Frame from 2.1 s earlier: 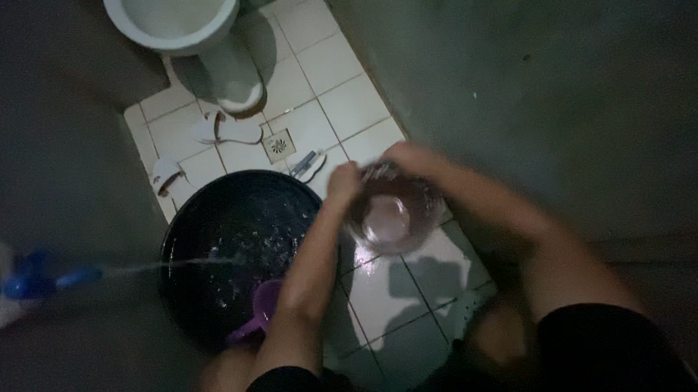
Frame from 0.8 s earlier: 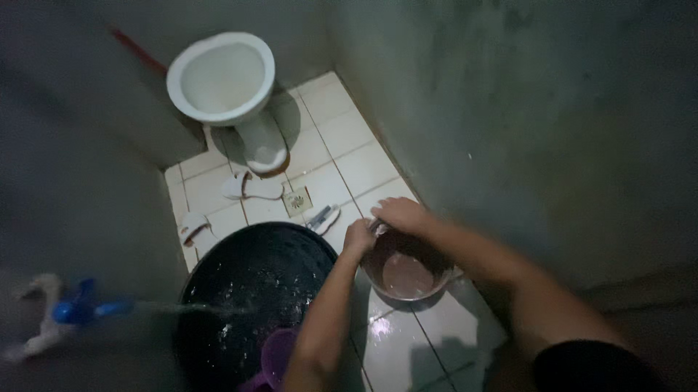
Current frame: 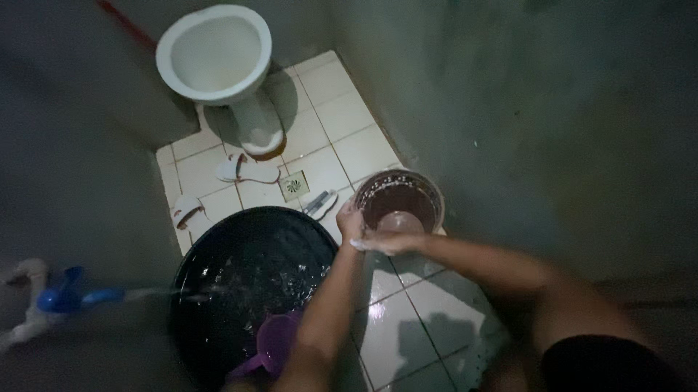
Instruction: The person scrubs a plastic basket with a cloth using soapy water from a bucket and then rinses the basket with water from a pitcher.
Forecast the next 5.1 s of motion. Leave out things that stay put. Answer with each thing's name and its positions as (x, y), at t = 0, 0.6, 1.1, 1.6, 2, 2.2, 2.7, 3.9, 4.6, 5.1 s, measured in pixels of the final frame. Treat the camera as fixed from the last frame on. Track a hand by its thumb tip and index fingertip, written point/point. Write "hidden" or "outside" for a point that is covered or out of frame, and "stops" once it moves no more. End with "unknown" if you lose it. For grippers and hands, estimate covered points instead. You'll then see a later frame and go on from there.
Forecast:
brown plastic basket: (399, 207) (381, 206) (382, 208) (378, 213) (382, 221) (389, 210) (385, 213) (386, 216) (390, 215) (376, 231)
left hand: (361, 209)/(361, 195) (346, 202)/(349, 191) (346, 206)/(347, 202) (338, 209)/(341, 204) (352, 207)/(351, 202) (357, 206)/(355, 199) (350, 218)/(348, 204) (349, 224)/(349, 213) (359, 218)/(353, 220) (310, 236)/(311, 229)
right hand: (377, 252)/(368, 252) (369, 248)/(365, 246) (377, 249)/(374, 250) (380, 257)/(378, 256) (369, 265)/(380, 268) (371, 254)/(374, 259) (371, 252)/(369, 253) (368, 255)/(370, 251) (362, 249)/(360, 246) (324, 225)/(322, 224)

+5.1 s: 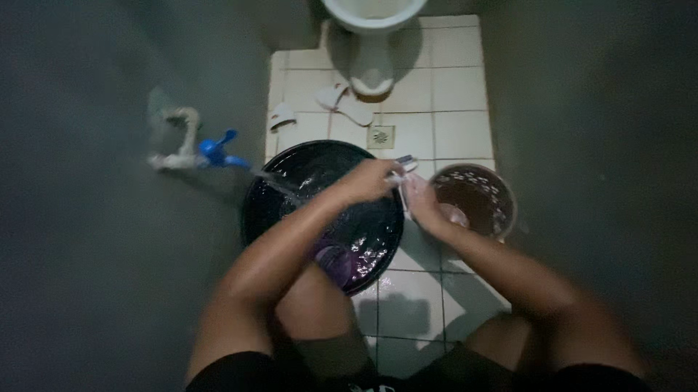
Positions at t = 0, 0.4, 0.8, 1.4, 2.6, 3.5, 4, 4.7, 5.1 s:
blue faucet handle: (220, 142) (220, 142) (224, 144) (241, 135) stops
left hand: (397, 181)/(399, 176) (282, 177)/(284, 172) (272, 185)/(274, 180) (325, 176)/(326, 171) (426, 231)/(426, 232) (415, 228)/(422, 228) (421, 220)/(427, 223) (441, 240)/(440, 239) (436, 234)/(441, 233)
right hand: (406, 178)/(403, 178) (300, 145)/(300, 152) (261, 122)/(265, 130) (318, 125)/(313, 123) (447, 240)/(455, 239) (473, 244)/(466, 241) (479, 241)/(472, 237) (468, 248)/(460, 241) (454, 238)/(457, 238)

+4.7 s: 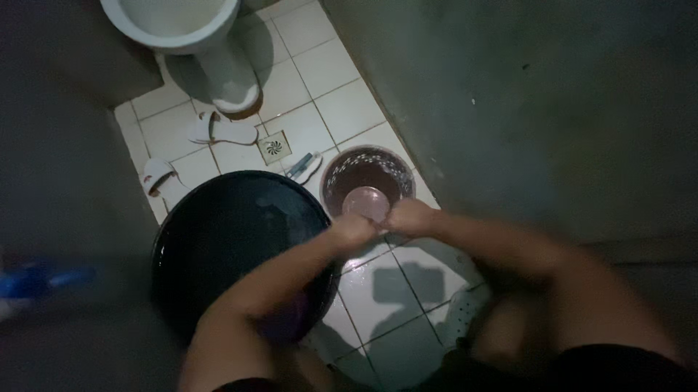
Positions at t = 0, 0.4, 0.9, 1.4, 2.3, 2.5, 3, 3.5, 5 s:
left hand: (372, 232)/(373, 231) (365, 230)/(370, 226) (360, 240)/(362, 235) (346, 230)/(345, 228) (347, 237)/(349, 230) (348, 240)/(352, 235) (356, 233)/(361, 230) (340, 227)/(344, 213) (353, 187)/(359, 166)
right hand: (397, 229)/(388, 226) (381, 226)/(385, 224) (385, 236)/(393, 232) (407, 223)/(396, 222) (404, 222)/(393, 219) (402, 229)/(399, 224) (403, 228)/(405, 224) (414, 224)/(409, 223) (363, 241)/(360, 233)

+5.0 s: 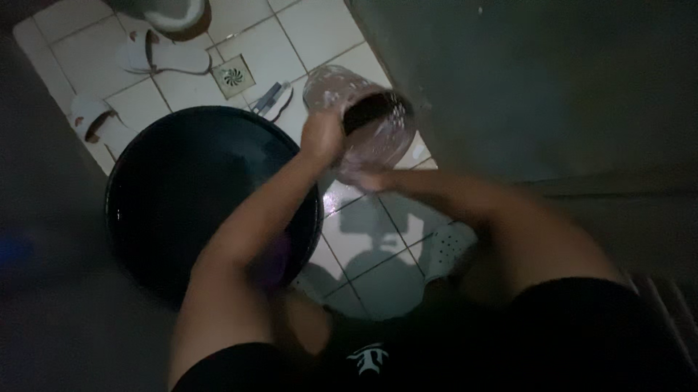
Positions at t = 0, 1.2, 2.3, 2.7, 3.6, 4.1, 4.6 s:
brown plastic basket: (361, 122) (356, 118) (363, 122) (360, 123) (361, 109) (354, 109) (349, 114)
left hand: (334, 123)/(340, 97) (328, 113)/(333, 105) (333, 123)/(335, 108) (332, 116)/(336, 109) (328, 135)/(323, 111) (319, 114)/(310, 92) (319, 127)/(315, 116)
right hand: (348, 182)/(343, 174) (353, 173)/(349, 158) (332, 183)/(329, 164) (334, 183)/(332, 161) (336, 161)/(330, 154) (325, 183)/(323, 158) (357, 165)/(362, 152)

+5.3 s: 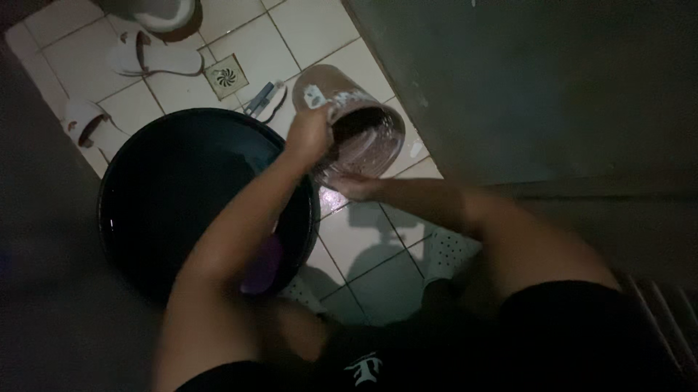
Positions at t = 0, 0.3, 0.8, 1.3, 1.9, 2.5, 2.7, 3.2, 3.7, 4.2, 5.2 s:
brown plastic basket: (350, 122) (355, 127) (357, 129) (343, 124) (354, 136) (355, 132) (360, 128) (345, 118) (350, 111) (350, 109) (349, 120)
left hand: (323, 126)/(330, 110) (322, 120)/(320, 110) (327, 119)/(329, 114) (309, 115)/(310, 110) (320, 117)/(326, 108) (322, 111)/(322, 104) (322, 115)/(320, 100) (305, 116)/(302, 101) (320, 144)/(313, 138) (309, 128)/(304, 116) (309, 129)/(306, 111)
right hand: (322, 188)/(315, 168) (341, 177)/(336, 156) (329, 186)/(321, 172) (343, 171)/(343, 159) (346, 162)/(345, 155) (360, 199)/(361, 189) (380, 183)/(375, 174) (376, 173)/(355, 150) (340, 171)/(341, 169) (329, 166)/(316, 149) (363, 162)/(363, 144)

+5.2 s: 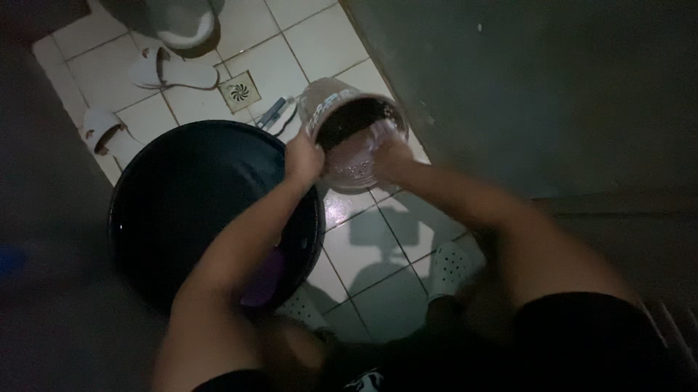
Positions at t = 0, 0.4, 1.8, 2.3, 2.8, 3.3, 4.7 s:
brown plastic basket: (353, 134) (348, 141) (356, 142) (362, 138) (369, 154) (370, 169) (383, 190)
left hand: (315, 143)/(312, 125) (301, 137)/(302, 124) (323, 141)/(323, 123) (323, 155)/(329, 134) (325, 150)/(326, 130) (328, 148)/(329, 143) (350, 157)/(364, 147)
right hand: (366, 175)/(366, 157) (378, 158)/(371, 132) (333, 188)/(328, 180) (332, 182)/(328, 175) (342, 179)/(340, 172) (332, 207)/(327, 201) (369, 203)/(367, 201)

